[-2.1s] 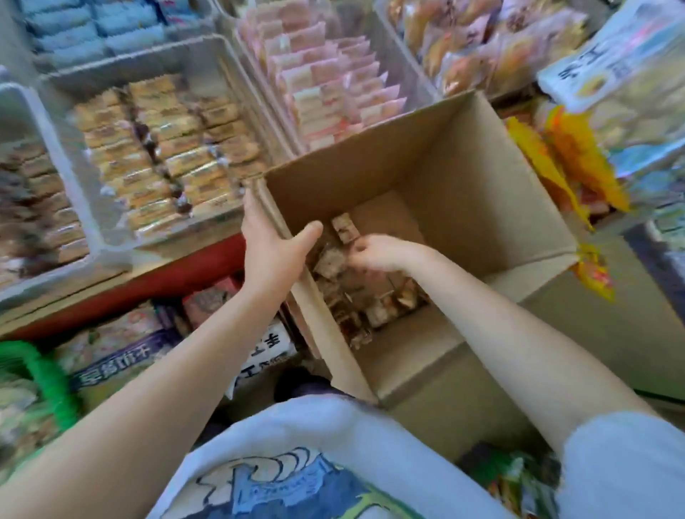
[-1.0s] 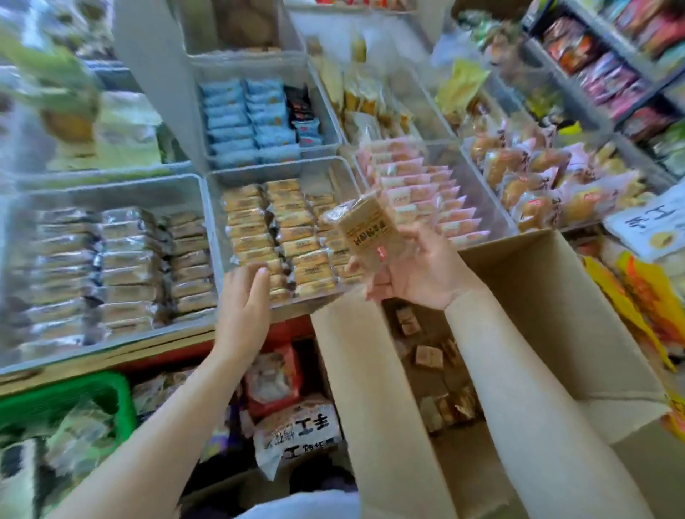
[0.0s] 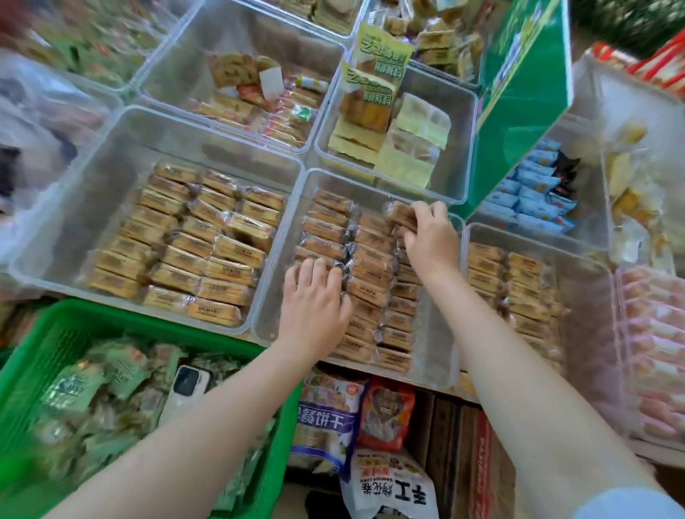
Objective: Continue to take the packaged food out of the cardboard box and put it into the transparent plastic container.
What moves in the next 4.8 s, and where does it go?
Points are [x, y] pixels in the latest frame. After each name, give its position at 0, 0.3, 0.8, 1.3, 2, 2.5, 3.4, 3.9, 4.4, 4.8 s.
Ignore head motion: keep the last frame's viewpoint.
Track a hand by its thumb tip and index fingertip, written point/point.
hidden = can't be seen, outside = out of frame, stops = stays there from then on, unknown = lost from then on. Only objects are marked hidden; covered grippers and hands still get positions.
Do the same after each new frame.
open cardboard box: outside outside outside outside outside outside [540, 509] stops
wrapped brown cake: [402, 214] [438, 227] [421, 216] [374, 216] stops
wrapped golden cake: hidden hidden hidden hidden hidden [603, 509] outside [244, 281] [242, 204] [244, 215]
left hand: [344, 294]/[333, 269] [394, 239]/[384, 218] [398, 247]/[379, 216] [355, 248]/[355, 227] [642, 445]/[605, 425] outside outside [209, 275]/[218, 273] [177, 232]/[193, 218] [202, 218]/[221, 211]
right hand: [405, 228]/[412, 212] [433, 238]/[447, 223] [427, 230]/[436, 213] [384, 236]/[377, 211] outside [597, 504]/[606, 507] outside [261, 288]/[263, 290] [248, 211]/[255, 201] [260, 222]/[256, 218]

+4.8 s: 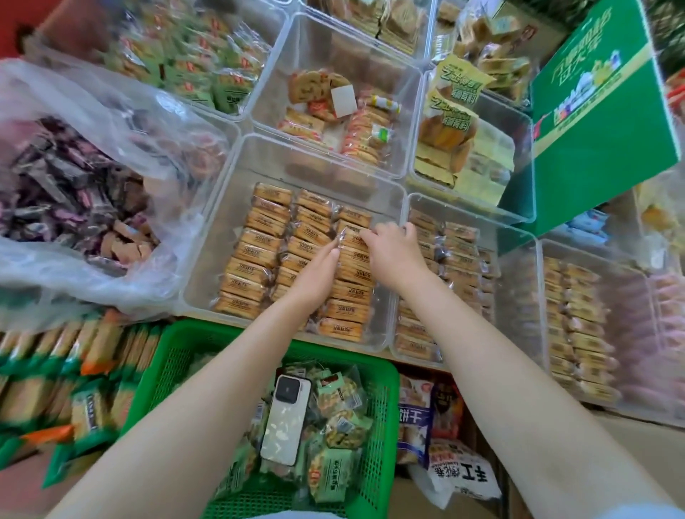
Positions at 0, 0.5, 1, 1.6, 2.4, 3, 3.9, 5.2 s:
open cardboard box: [648, 460] [648, 460] outside outside [682, 491] [682, 491] [682, 491] outside
wrapped golden cake: hidden hidden hidden [594, 453] [563, 347] [370, 197] [364, 222] [364, 222]
wrapped golden cake: hidden hidden hidden [618, 440] hidden hidden hidden [642, 447]
left hand: [337, 245]/[340, 236] [404, 272]/[399, 261] outside outside [579, 356]/[579, 340] [299, 246]/[312, 249] [440, 272]/[434, 252] outside
right hand: [374, 245]/[364, 240] [467, 302]/[456, 283] outside [610, 451]/[592, 442] [609, 340]/[567, 336] [380, 210]/[386, 198] [495, 276]/[479, 267] [614, 445]/[599, 428]

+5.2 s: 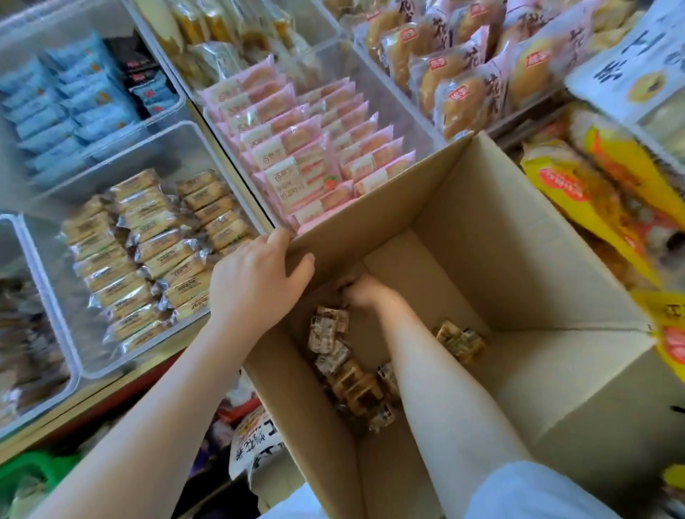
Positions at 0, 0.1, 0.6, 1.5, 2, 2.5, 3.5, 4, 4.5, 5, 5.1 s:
open cardboard box: [444, 332] [441, 337] outside outside outside outside [442, 328] [456, 325] [423, 298] stops
wrapped golden cake: [348, 282] [338, 298] [35, 338] outside outside outside stops
wrapped golden cake: hidden hidden hidden hidden hidden hidden [319, 328] [313, 317] outside outside outside
left hand: [311, 248]/[288, 236] [312, 246]/[289, 229] [17, 305]/[52, 281] outside outside outside [249, 324]/[234, 282] [254, 326]/[231, 291] outside outside outside
right hand: [345, 295]/[332, 288] [338, 293]/[321, 277] outside/[5, 314] outside outside outside [303, 343]/[308, 326] [312, 292]/[294, 303] outside outside outside

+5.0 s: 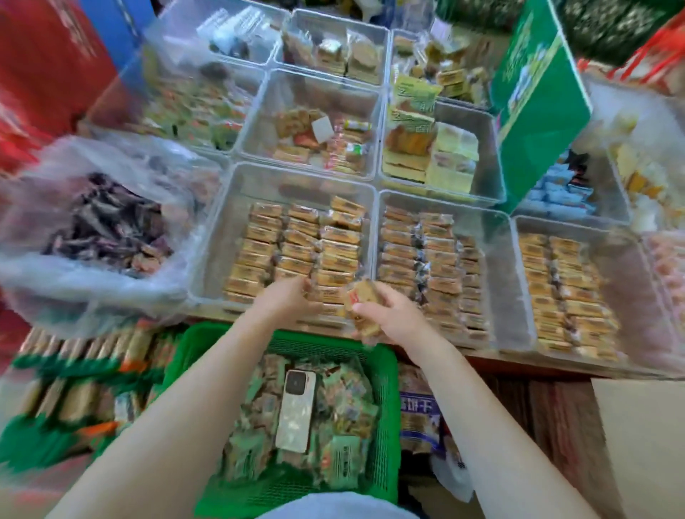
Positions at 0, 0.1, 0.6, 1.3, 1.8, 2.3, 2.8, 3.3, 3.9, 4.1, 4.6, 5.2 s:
open cardboard box: [642, 449] [642, 449] [642, 449] [642, 449] [642, 449] [642, 449] [642, 449] [682, 504] [608, 471] [618, 479] [623, 463] [623, 463]
wrapped golden cake: [364, 305] [358, 306] [349, 302] [372, 273] [332, 301] [328, 307] [350, 310] hidden hidden hidden hidden hidden
wrapped golden cake: hidden hidden hidden hidden hidden hidden hidden hidden [665, 489] [634, 453] outside [404, 300]
left hand: [326, 304]/[309, 288] [331, 309]/[315, 288] [322, 310]/[320, 274] [334, 299]/[337, 237] [319, 297]/[318, 236] [325, 298]/[313, 252] [360, 264]/[355, 242] outside outside outside outside [432, 322]/[419, 290]
right hand: [350, 305]/[358, 288] [345, 306]/[354, 286] [335, 297]/[344, 280] [367, 278]/[374, 267] [341, 308]/[333, 287] [344, 303]/[344, 306] [440, 292]/[425, 295] outside [659, 498]/[664, 509] [632, 463]/[646, 466] outside [413, 312]/[408, 289]

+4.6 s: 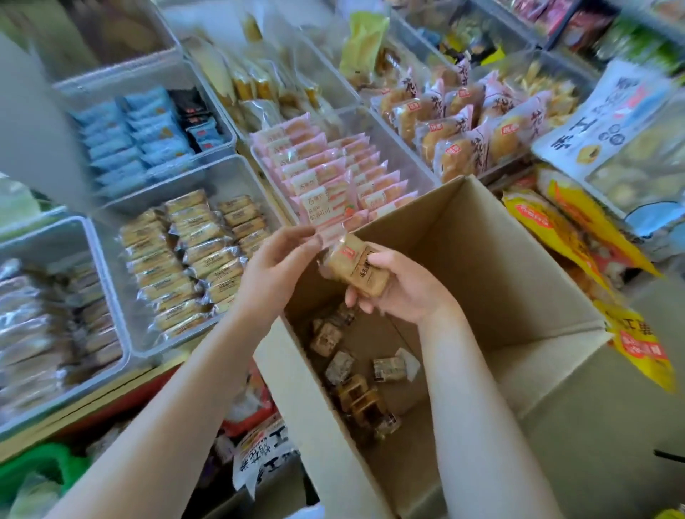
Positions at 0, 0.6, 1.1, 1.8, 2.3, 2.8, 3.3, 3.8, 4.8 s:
open cardboard box: [433, 348] [433, 348] [433, 348] [433, 348] [441, 322] [442, 336] [445, 333] [422, 322] [422, 322]
wrapped golden cake: [355, 265] outside outside hidden hidden hidden hidden hidden hidden
wrapped golden cake: hidden hidden hidden hidden hidden [325, 329] [325, 298] outside outside
left hand: [324, 241]/[323, 231] outside outside outside [314, 304]/[273, 265] [283, 303]/[284, 268] [294, 300]/[278, 263] outside outside
right hand: [360, 261]/[334, 258] outside outside outside [385, 302]/[393, 300] [323, 328]/[329, 312] [340, 291]/[330, 291] outside outside

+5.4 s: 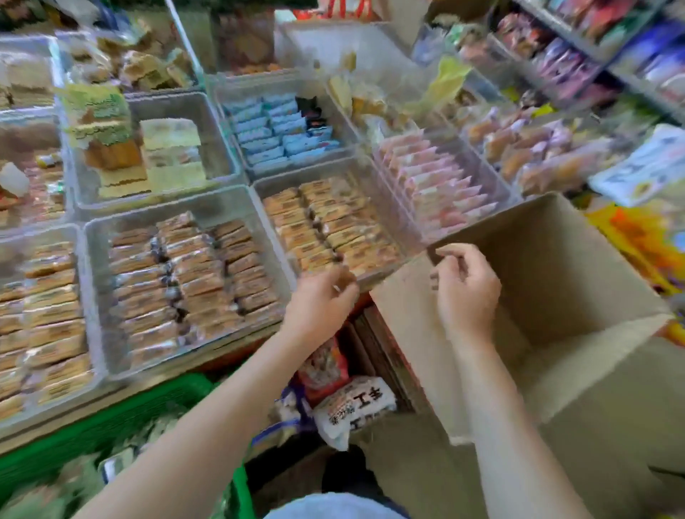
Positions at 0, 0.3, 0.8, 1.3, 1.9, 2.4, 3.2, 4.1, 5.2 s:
open cardboard box: [524, 316] [514, 316] [501, 328] [494, 327] [487, 317] [487, 317] [487, 317] [487, 317] [499, 340]
wrapped golden cake: hidden hidden [416, 311] [410, 312] [463, 230] [71, 318] [58, 389] hidden hidden
left hand: [349, 283]/[348, 278] [458, 267]/[418, 241] [440, 268]/[427, 243] [439, 268]/[419, 245] [426, 234]/[409, 233] [102, 316]/[101, 309] outside [447, 252]/[437, 237] [473, 256]/[459, 225]
right hand: [445, 261]/[430, 253] [468, 297]/[473, 298] [413, 314]/[420, 323] [410, 309]/[415, 324] [454, 240]/[460, 222] [57, 298]/[114, 296] [65, 366]/[73, 334] [505, 265]/[501, 257] [492, 245]/[476, 246]

